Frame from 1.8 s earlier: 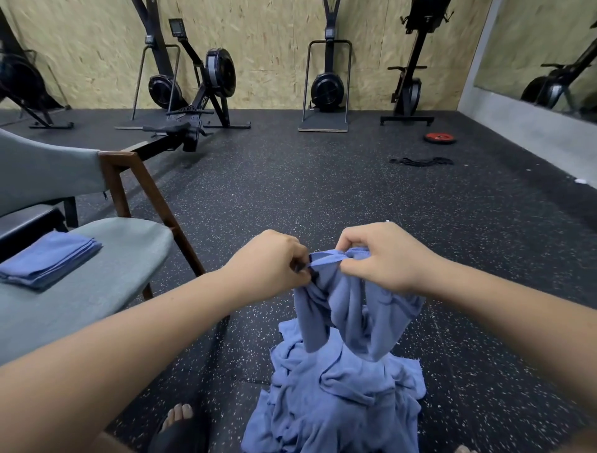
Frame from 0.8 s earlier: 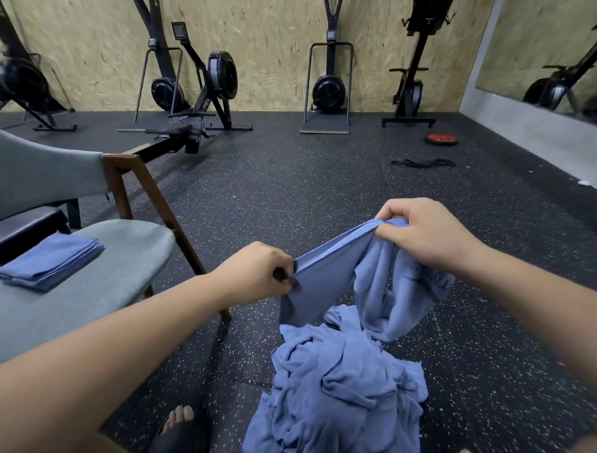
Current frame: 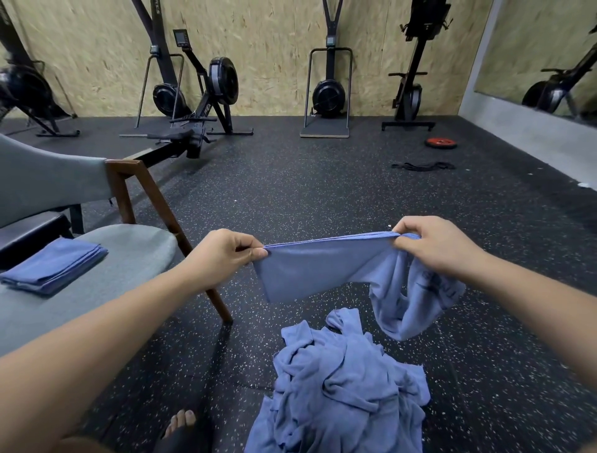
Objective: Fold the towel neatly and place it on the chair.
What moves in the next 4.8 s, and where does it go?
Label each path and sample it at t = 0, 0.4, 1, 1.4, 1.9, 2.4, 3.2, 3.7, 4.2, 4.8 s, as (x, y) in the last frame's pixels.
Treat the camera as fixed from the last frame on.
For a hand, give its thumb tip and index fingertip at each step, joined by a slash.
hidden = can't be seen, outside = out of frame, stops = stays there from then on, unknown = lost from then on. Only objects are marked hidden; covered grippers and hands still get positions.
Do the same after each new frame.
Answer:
blue microfiber towel: (373, 271) (359, 282) (321, 334) (319, 329) (321, 301) (335, 312) (324, 285) (289, 333) (344, 294) (352, 282)
left hand: (268, 250)/(263, 259) (272, 252)/(266, 255) (298, 280)/(289, 264) (312, 271)/(315, 254) (306, 270)/(310, 243) (325, 256)/(318, 259) (294, 249)/(292, 252) (320, 273)/(318, 248) (327, 289)/(304, 274) (323, 323)/(323, 311)
right hand: (397, 243)/(396, 246) (381, 257)/(385, 254) (329, 283)/(315, 273) (326, 275)/(306, 259) (332, 254)/(327, 261) (334, 239)/(343, 245) (350, 237)/(352, 241) (306, 286)/(316, 272) (337, 241)/(336, 240) (366, 214)/(362, 213)

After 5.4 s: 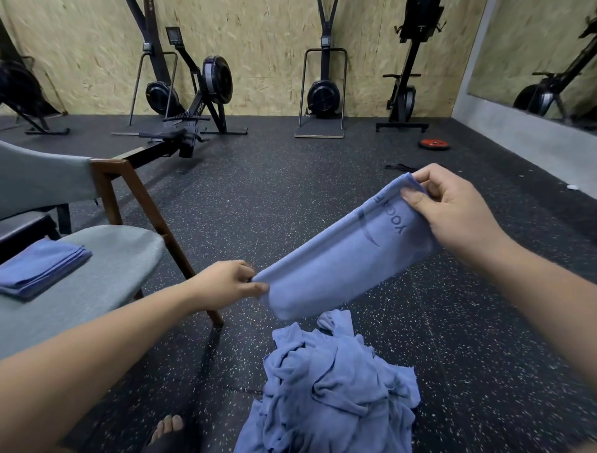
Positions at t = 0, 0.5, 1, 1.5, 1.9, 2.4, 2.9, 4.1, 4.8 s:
blue microfiber towel: (347, 254) (330, 233) (329, 265) (318, 280) (331, 283) (350, 254) (342, 254) (338, 279) (345, 269)
left hand: (273, 285)/(252, 294) (247, 226)/(233, 218) (270, 225)/(265, 234) (313, 235)/(304, 237) (310, 247)/(313, 235) (320, 279)/(312, 273) (323, 274)/(325, 266) (318, 269)/(330, 264) (307, 268)/(322, 257)
right hand: (403, 189)/(403, 193) (414, 192)/(415, 195) (385, 212)/(389, 213) (315, 241)/(329, 240) (329, 233)/(342, 239) (357, 206)/(360, 213) (353, 213)/(357, 218) (358, 232)/(348, 234) (361, 229)/(354, 228)

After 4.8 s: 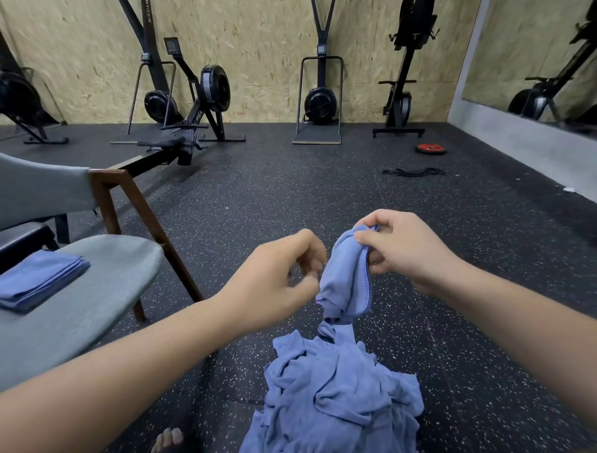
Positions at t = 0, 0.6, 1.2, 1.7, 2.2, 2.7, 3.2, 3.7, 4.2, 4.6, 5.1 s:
blue microfiber towel: (345, 277) (332, 307) (328, 297) (313, 289) (327, 291) (317, 294) (216, 267) (130, 256) (139, 258) (125, 257) (125, 257)
left hand: (307, 277)/(322, 266) (311, 278)/(306, 263) (305, 295)/(304, 261) (302, 257)/(296, 252) (306, 279)/(286, 255) (309, 261)/(296, 257) (208, 224)/(183, 232) (121, 226)/(113, 237) (122, 236)/(110, 238) (197, 254)/(196, 254) (290, 341)/(294, 338)
right hand: (360, 236)/(354, 236) (343, 261)/(328, 240) (335, 247)/(341, 248) (322, 267)/(327, 252) (326, 242)/(336, 250) (315, 245)/(324, 252) (248, 272)/(245, 264) (155, 246)/(159, 247) (179, 257)/(181, 251) (263, 286)/(260, 282) (320, 368)/(321, 365)

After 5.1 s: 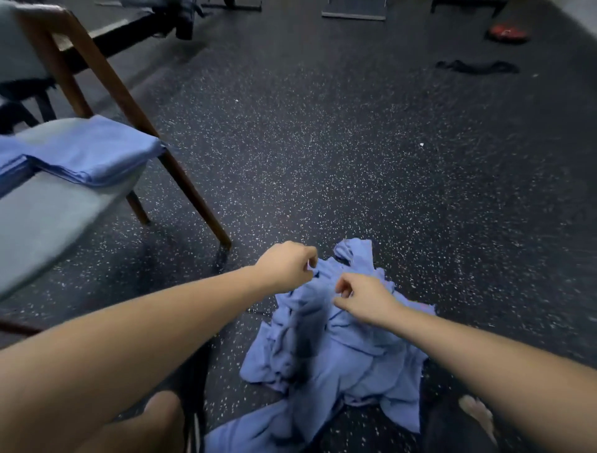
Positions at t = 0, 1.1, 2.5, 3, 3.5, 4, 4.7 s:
blue microfiber towel: (303, 364) (346, 378) (365, 280) (375, 295) (385, 246) (401, 223) (390, 265)
left hand: (305, 270)/(310, 266) (359, 237)/(351, 240) (343, 159)/(340, 164) (393, 193)/(361, 172) (290, 219)/(290, 220) (267, 160)/(260, 171) (366, 132)/(362, 144)
right hand: (337, 301)/(339, 297) (391, 262)/(390, 270) (385, 223)/(377, 196) (384, 130)/(387, 161) (466, 91)/(449, 114) (585, 24)/(550, 90) (423, 111)/(429, 138)

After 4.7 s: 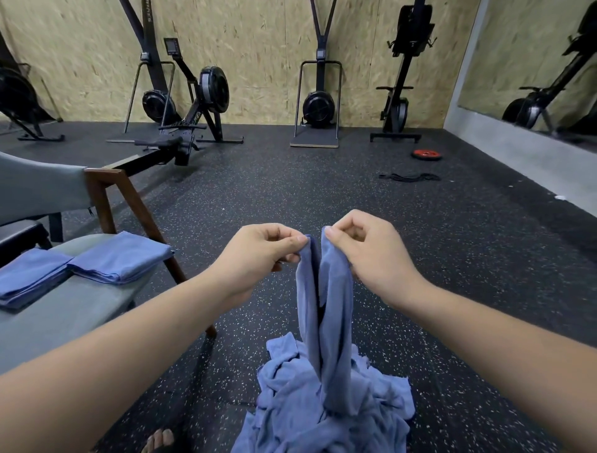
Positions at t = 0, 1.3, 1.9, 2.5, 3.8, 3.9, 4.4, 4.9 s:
blue microfiber towel: (326, 313) (320, 308) (343, 297) (345, 302) (332, 282) (323, 288) (320, 310) (327, 310)
left hand: (304, 239)/(303, 244) (293, 229)/(301, 225) (294, 216)/(294, 211) (324, 260)/(314, 247) (308, 251)/(307, 251) (313, 251)/(314, 251) (315, 274)/(313, 267) (325, 273)/(319, 274)
right hand: (329, 229)/(334, 241) (335, 266)/(333, 261) (351, 219)/(354, 205) (339, 222)/(337, 227) (375, 192)/(377, 196) (346, 222)/(349, 217) (326, 263)/(329, 262) (334, 248)/(338, 252)

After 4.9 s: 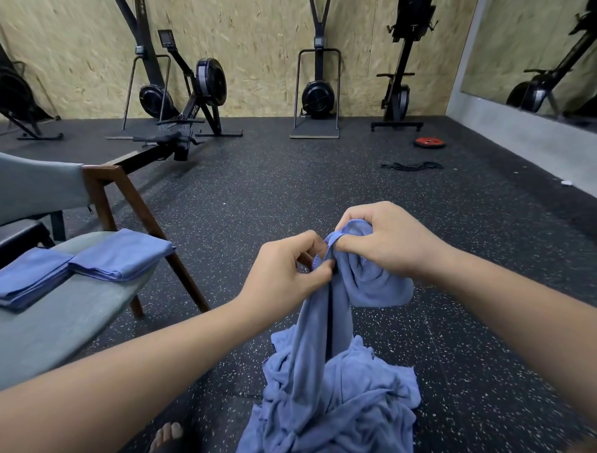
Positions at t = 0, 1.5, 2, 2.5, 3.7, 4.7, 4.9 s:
blue microfiber towel: (331, 304) (348, 329) (362, 278) (371, 254) (369, 253) (314, 338) (306, 345)
left hand: (328, 265)/(322, 266) (317, 282)/(313, 280) (312, 293)/(304, 291) (279, 291)/(272, 290) (259, 293)/(253, 288) (267, 269)/(267, 261) (277, 278)/(272, 261)
right hand: (336, 240)/(341, 244) (325, 287)/(332, 281) (347, 230)/(354, 231) (379, 208)/(386, 210) (396, 208)/(404, 211) (366, 267)/(369, 265) (353, 285)/(346, 282)

